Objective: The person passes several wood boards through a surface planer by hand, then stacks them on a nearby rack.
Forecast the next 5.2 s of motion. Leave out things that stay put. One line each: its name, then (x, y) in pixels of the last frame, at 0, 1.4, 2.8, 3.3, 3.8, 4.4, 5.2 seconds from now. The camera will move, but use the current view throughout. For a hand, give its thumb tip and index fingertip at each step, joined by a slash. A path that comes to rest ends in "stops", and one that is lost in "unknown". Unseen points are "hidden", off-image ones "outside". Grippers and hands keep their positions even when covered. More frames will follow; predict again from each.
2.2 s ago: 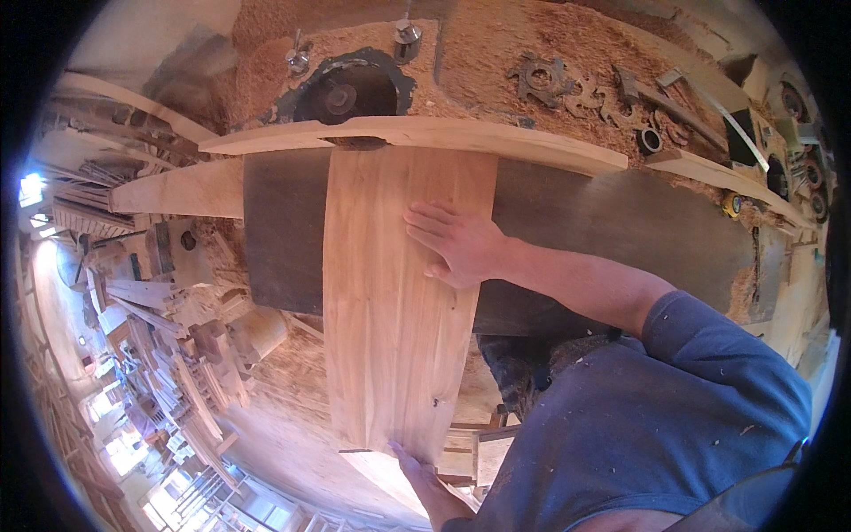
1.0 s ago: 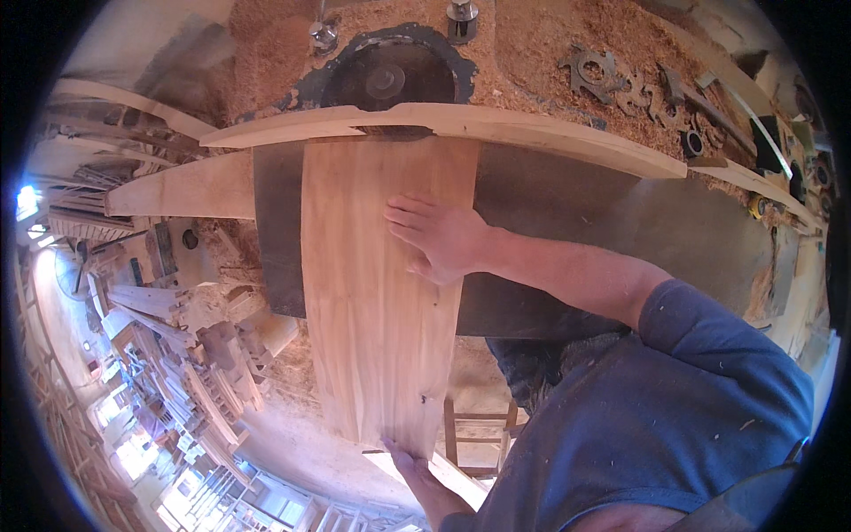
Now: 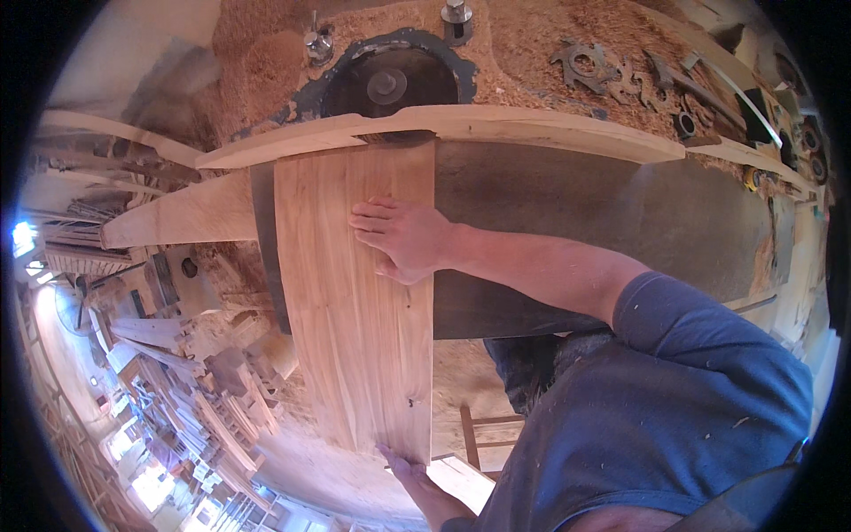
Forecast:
wide wooden board with a dark knot: (359, 295) (442, 368) (623, 276) (645, 264) (642, 244) (619, 244) (584, 243)
left hand: (374, 444)/(389, 435) (524, 439)/(522, 416) (688, 320)/(684, 322) (583, 284)/(541, 311) (593, 240)/(528, 266) (564, 213)/(483, 211) (513, 211)/(427, 210)
right hand: (383, 263)/(364, 232) (711, 282)/(718, 261) (711, 275)/(708, 255) (721, 262)/(719, 242) (723, 268)/(721, 246) (710, 274)/(710, 252) (686, 272)/(686, 248)

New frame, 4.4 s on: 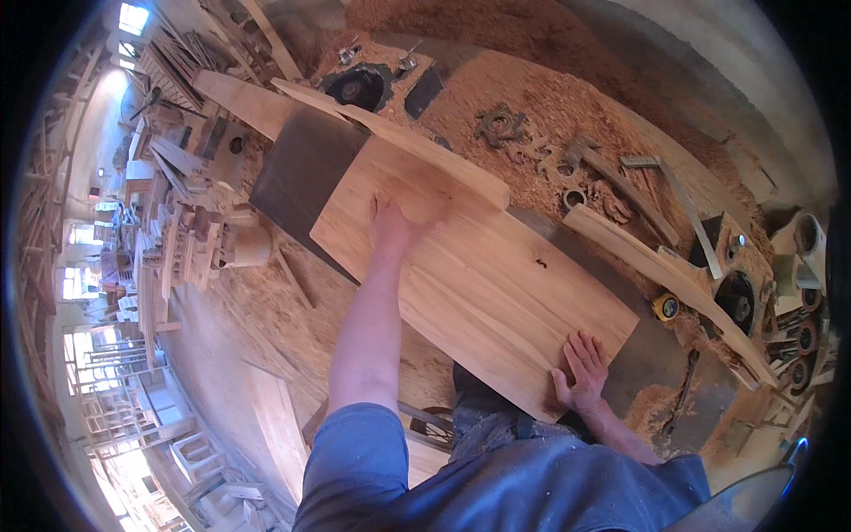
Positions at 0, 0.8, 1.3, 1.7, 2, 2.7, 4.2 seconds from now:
wide wooden board with a dark knot: (463, 273) (432, 252) (402, 224) (375, 205) (359, 192) (364, 198) (313, 168)
left hand: (438, 228)/(386, 195) (405, 208)/(358, 177) (378, 186)/(332, 160) (353, 171)/(317, 150) (339, 159)/(308, 139) (363, 190)/(333, 165) (303, 152)/(285, 136)
right hand: (559, 372)/(567, 348) (525, 346)/(533, 321) (488, 320)/(494, 291) (451, 294)/(457, 264) (428, 273)/(433, 245) (425, 259)/(428, 235) (332, 201)/(341, 178)

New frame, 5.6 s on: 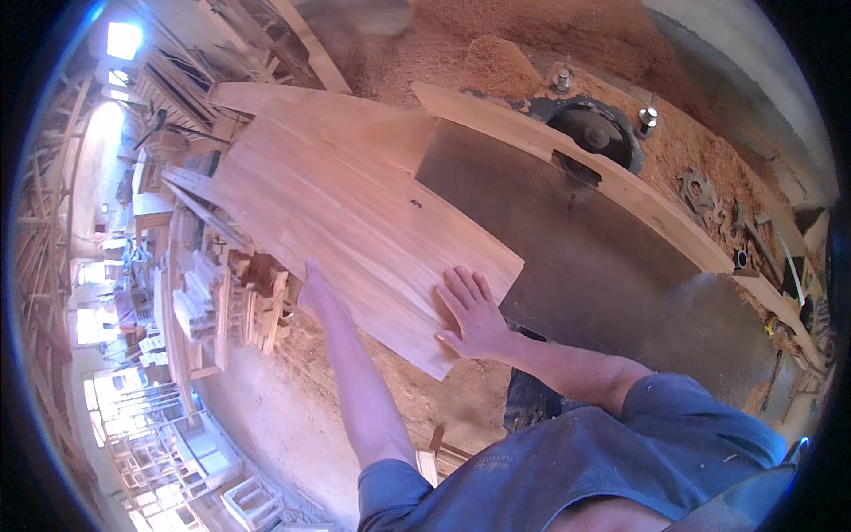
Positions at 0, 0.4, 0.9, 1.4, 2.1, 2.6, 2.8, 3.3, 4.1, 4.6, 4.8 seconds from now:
wide wooden board with a dark knot: (346, 226) (297, 273) (782, 370) (673, 378) (703, 376) (660, 350) (639, 346) (663, 339) (675, 328) (674, 324) (670, 321)
left hand: (310, 262)/(320, 268) (327, 391)/(306, 387) (716, 388)/(710, 396) (657, 416)/(666, 417) (690, 355)/(700, 342) (602, 368)/(565, 374) (599, 380)/(562, 379) (641, 372)/(596, 376) (652, 299)/(615, 263) (647, 295)/(609, 256) (642, 292)/(602, 255)
right hand: (447, 332)/(443, 284) (622, 318)/(650, 252) unknown

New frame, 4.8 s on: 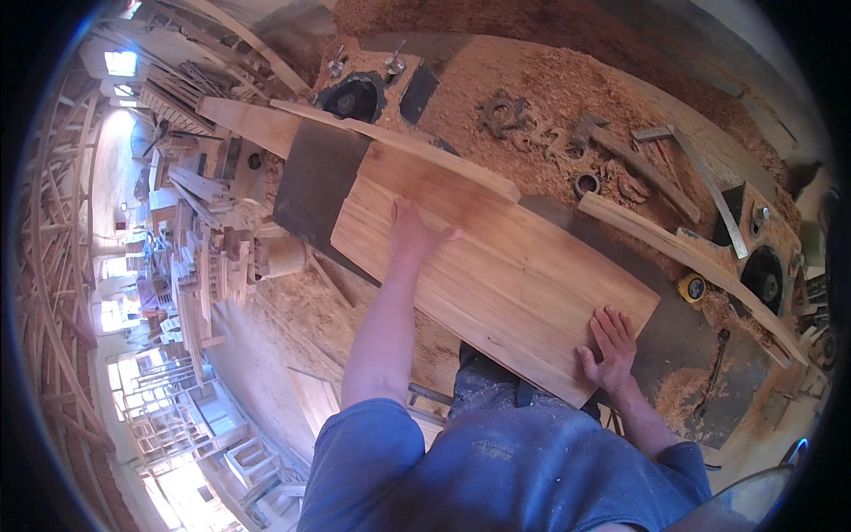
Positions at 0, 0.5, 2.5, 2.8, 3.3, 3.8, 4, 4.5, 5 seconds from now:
wide wooden board with a dark knot: (489, 266) (472, 258) (367, 199) (368, 201) (366, 198) (344, 188) (335, 185) (321, 175) (305, 167)
left hand: (457, 235)/(406, 201) (439, 226)/(392, 193) (346, 170)/(314, 150) (360, 176)/(330, 158) (368, 187)/(343, 170) (347, 202)/(326, 194) (355, 222)/(334, 218) (339, 210)/(321, 210) (321, 195)/(305, 196)
right hand: (586, 349)/(595, 321) (568, 338)/(577, 309) (431, 252)/(438, 220) (430, 246)/(435, 215) (422, 243)/(427, 215) (390, 224)/(394, 196) (377, 217)/(382, 190) (353, 208)/(359, 179) (331, 193)/(336, 166)

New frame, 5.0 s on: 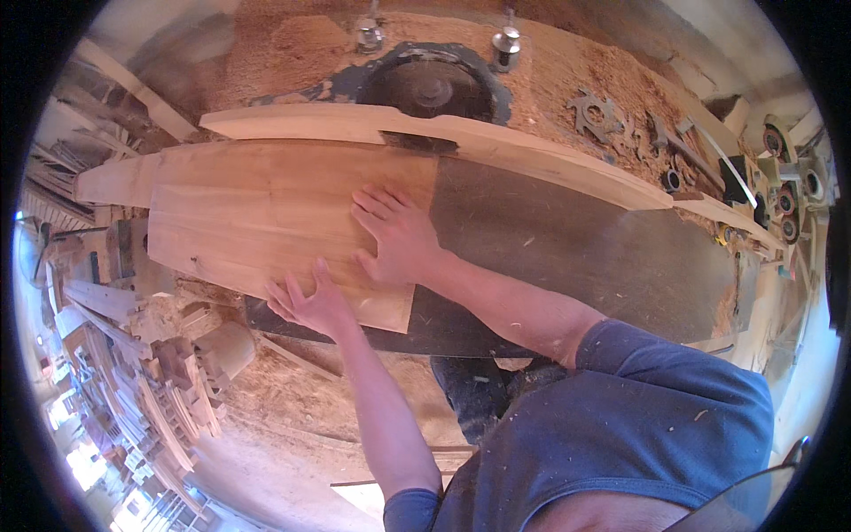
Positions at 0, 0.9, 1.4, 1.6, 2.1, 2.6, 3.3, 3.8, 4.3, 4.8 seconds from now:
wide wooden board with a dark knot: (286, 226) (259, 217) (363, 322) (393, 353) (486, 476) (610, 482) (709, 341) (709, 291) (697, 264) (691, 295)
left hand: (320, 263)/(289, 273) (312, 337)/(324, 339) (468, 467)/(472, 456) (501, 480)/(505, 466) (606, 490)/(597, 478) (714, 452)/(706, 450) (778, 317)/(771, 315) (769, 273)/(764, 268) (731, 299)/(728, 280) (727, 320)/(734, 309)
right hand: (362, 255)/(359, 210) (336, 239)/(329, 201) (499, 346)/(462, 335) (525, 383)/(479, 374) (569, 476)/(536, 472) (641, 528)/(631, 512) (741, 403)/(735, 390) (738, 350)/(731, 345) (670, 407)/(663, 404) (570, 426)/(558, 424)

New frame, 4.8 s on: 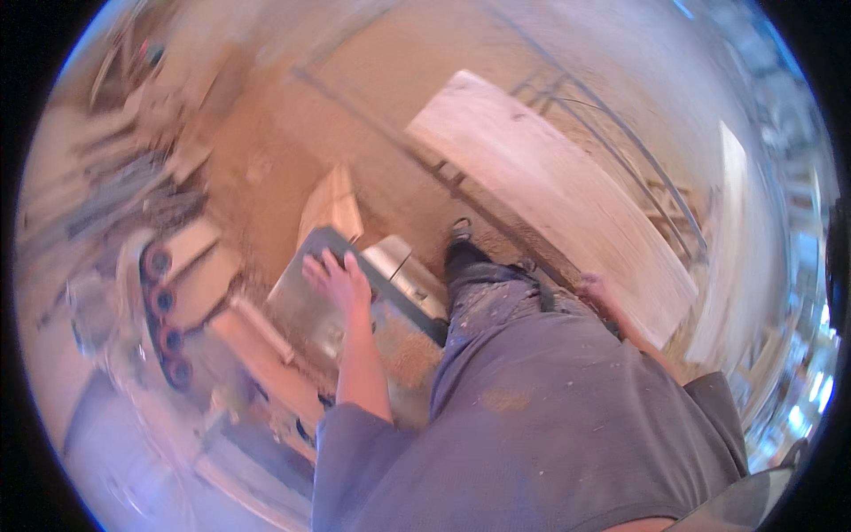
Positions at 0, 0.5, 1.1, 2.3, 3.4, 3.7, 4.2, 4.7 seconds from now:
stack of long wooden boards: (565, 197) (565, 197) (565, 197) (567, 230) (620, 174) (616, 167) stops
left hand: (344, 257)/(321, 253) (436, 307)/(427, 291) (423, 250)/(412, 254) (546, 170)/(550, 150) (606, 155)/(612, 146) (608, 149)/(614, 136) (611, 150)/(615, 140) (616, 156)/(619, 145)
right hand: (578, 286)/(579, 276) (575, 335)/(577, 327) (526, 327)/(524, 322) (561, 267)/(559, 265) (646, 169)/(635, 171) (640, 183)/(650, 183) (654, 176)/(657, 169) (648, 187)/(651, 179)

